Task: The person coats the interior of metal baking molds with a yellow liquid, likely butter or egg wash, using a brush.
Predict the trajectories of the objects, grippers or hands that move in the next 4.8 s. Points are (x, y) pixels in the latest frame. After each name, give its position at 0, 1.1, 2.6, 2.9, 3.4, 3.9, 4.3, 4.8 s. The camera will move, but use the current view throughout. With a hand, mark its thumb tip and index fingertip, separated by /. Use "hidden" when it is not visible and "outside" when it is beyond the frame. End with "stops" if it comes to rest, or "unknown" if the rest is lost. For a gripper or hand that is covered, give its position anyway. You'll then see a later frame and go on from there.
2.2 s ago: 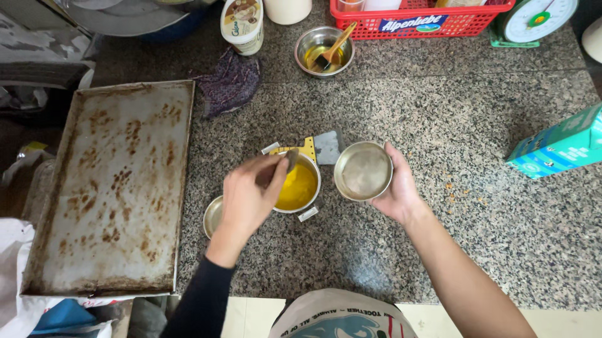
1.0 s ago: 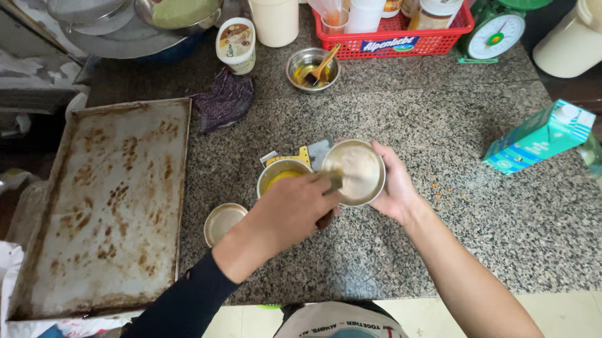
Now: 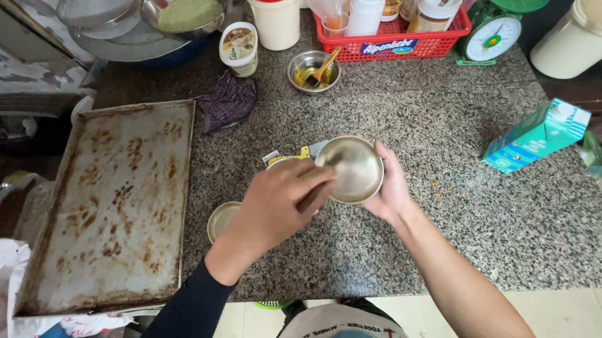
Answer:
pastry brush with dark wooden handle: (320, 184) (290, 194) (189, 212) (82, 185) (9, 200) (39, 183) (136, 183) (169, 211)
round metal baking mold: (349, 170) (305, 180) (232, 169) (186, 166) (114, 132) (107, 137) stops
left hand: (330, 192)/(330, 179) (292, 219)/(300, 201) (203, 211)/(202, 197) (81, 187)/(91, 179) outside/(15, 196) (27, 182)/(44, 178) (128, 183)/(140, 177) (164, 210)/(172, 205)
right hand: (378, 141)/(337, 139) (339, 148)/(302, 144) (262, 138)/(234, 142) (218, 150)/(204, 154) (139, 135)/(139, 139) (149, 133)/(153, 133) (235, 196)/(239, 191) (248, 193)/(251, 189)

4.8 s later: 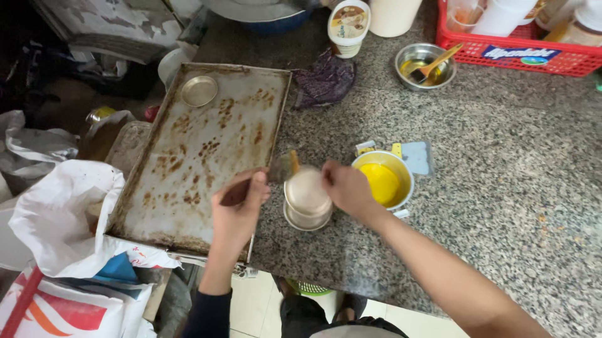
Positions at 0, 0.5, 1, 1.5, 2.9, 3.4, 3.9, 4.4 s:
pastry brush with dark wooden handle: (263, 178) (370, 171) (382, 159) (390, 175) (460, 194) (461, 236) (465, 253) (453, 222)
round metal baking mold: (309, 192) (470, 193) (489, 206) (451, 192) (475, 185) (467, 200) (449, 201) (453, 196)
left hand: (261, 176)/(265, 173) (386, 176)/(374, 175) (400, 160)/(390, 162) (396, 181)/(401, 168) (472, 207)/(477, 190) (472, 247)/(483, 234) (470, 261)/(489, 246) (456, 235)/(467, 220)
right hand: (326, 177)/(329, 173) (506, 180)/(472, 168) (530, 189)/(466, 177) (483, 175)/(442, 166) (508, 164)/(455, 147) (490, 166)/(436, 165) (469, 166)/(430, 171) (480, 166)/(430, 168)

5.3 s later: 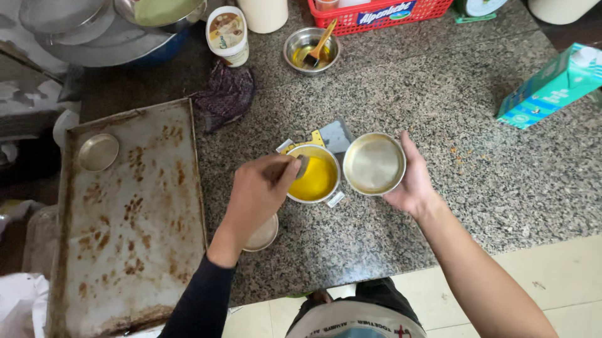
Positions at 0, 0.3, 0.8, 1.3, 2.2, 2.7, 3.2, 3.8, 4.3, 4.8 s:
pastry brush with dark wooden handle: (288, 169) (303, 163) (308, 162) (312, 171) (372, 174) (374, 172) (372, 153) (356, 152) (350, 152) (332, 160)
round metal baking mold: (374, 164) (388, 166) (394, 165) (388, 156) (391, 152) (392, 148) (387, 145) (378, 142) (370, 147) (358, 151)
left hand: (299, 167)/(297, 166) (317, 163)/(309, 169) (317, 156)/(312, 160) (319, 173)/(317, 164) (373, 189)/(386, 172) (380, 190)/(385, 178) (383, 167)/(385, 151) (367, 177)/(367, 164) (355, 175)/(363, 154) (339, 174)/(348, 153)
right hand: (405, 132)/(366, 139) (411, 139)/(378, 143) (413, 139)/(378, 148) (406, 129)/(372, 140) (405, 121)/(369, 127) (406, 119)/(368, 118) (415, 116)/(370, 121) (396, 121)/(360, 122) (391, 119)/(349, 121) (382, 121)/(339, 121)

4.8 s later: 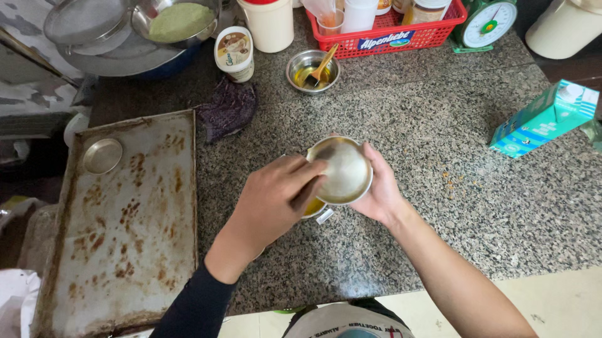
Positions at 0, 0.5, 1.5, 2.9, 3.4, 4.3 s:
pastry brush with dark wooden handle: (313, 177) (298, 222) (236, 219) (54, 200) (122, 192) (229, 199)
round metal baking mold: (340, 170) (310, 184) (272, 209) (164, 144) stops
round metal baking mold: (238, 235) (238, 235) (238, 235) (238, 235) (238, 235) (328, 166)
left hand: (320, 191)/(328, 171) (308, 230)/(314, 214) (253, 240)/(256, 219) (55, 198)/(65, 191) (120, 191)/(127, 184) (234, 196)/(235, 190)
right hand: (367, 142)/(328, 140) (339, 150)/(302, 153) (295, 166)/(257, 179) (181, 158)/(199, 154) (226, 193)/(232, 193) (340, 157)/(331, 154)

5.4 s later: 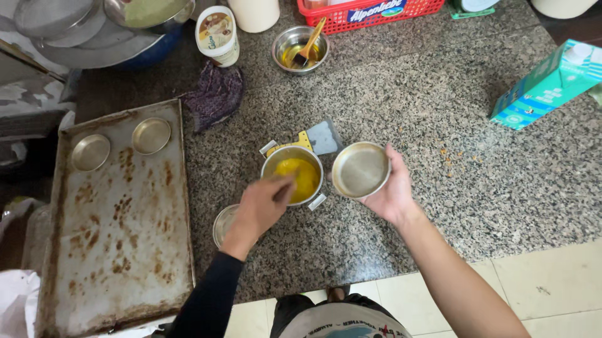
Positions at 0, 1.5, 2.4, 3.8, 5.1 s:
pastry brush with dark wooden handle: (287, 186) (346, 190) (318, 191) (331, 222) (282, 189)
round metal baking mold: (361, 170) (338, 171) (343, 178) (344, 177) (360, 167)
left hand: (291, 181)/(291, 174) (345, 191)/(345, 177) (325, 220)/(344, 195) (341, 231)/(347, 216) (288, 182)/(289, 175)
right hand: (389, 143)/(348, 147) (370, 144)/(332, 147) (362, 136)/(321, 149) (360, 138)/(331, 153) (386, 140)/(353, 147)

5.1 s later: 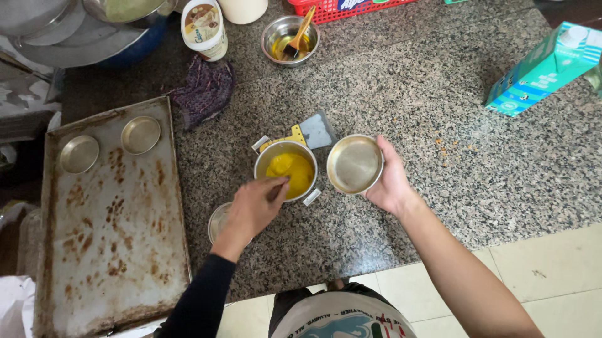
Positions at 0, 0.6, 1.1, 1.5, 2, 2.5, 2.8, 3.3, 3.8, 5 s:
pastry brush with dark wooden handle: (277, 190) (316, 205) (320, 198) (317, 191) (318, 185) (324, 203) (316, 185) (314, 186) (320, 219) (303, 233)
round metal baking mold: (355, 164) (343, 171) (341, 172) (339, 172) (340, 170) (340, 165) (337, 163) (336, 168) (335, 168) (321, 173)
left hand: (282, 182)/(283, 174) (313, 220)/(329, 200) (316, 215)/(330, 198) (316, 214)/(328, 199) (320, 212)/(328, 196) (339, 213)/(343, 199) (324, 204)/(330, 184) (321, 197)/(325, 179) (332, 222)/(338, 205) (314, 234)/(318, 218)
right hand: (381, 136)/(348, 143) (364, 137)/(330, 146) (363, 139)/(327, 147) (361, 140)/(326, 143) (365, 141)/(329, 140) (372, 136)/(329, 135) (365, 139)/(327, 129) (361, 144)/(324, 130) (366, 138)/(322, 129) (343, 140)/(304, 139)

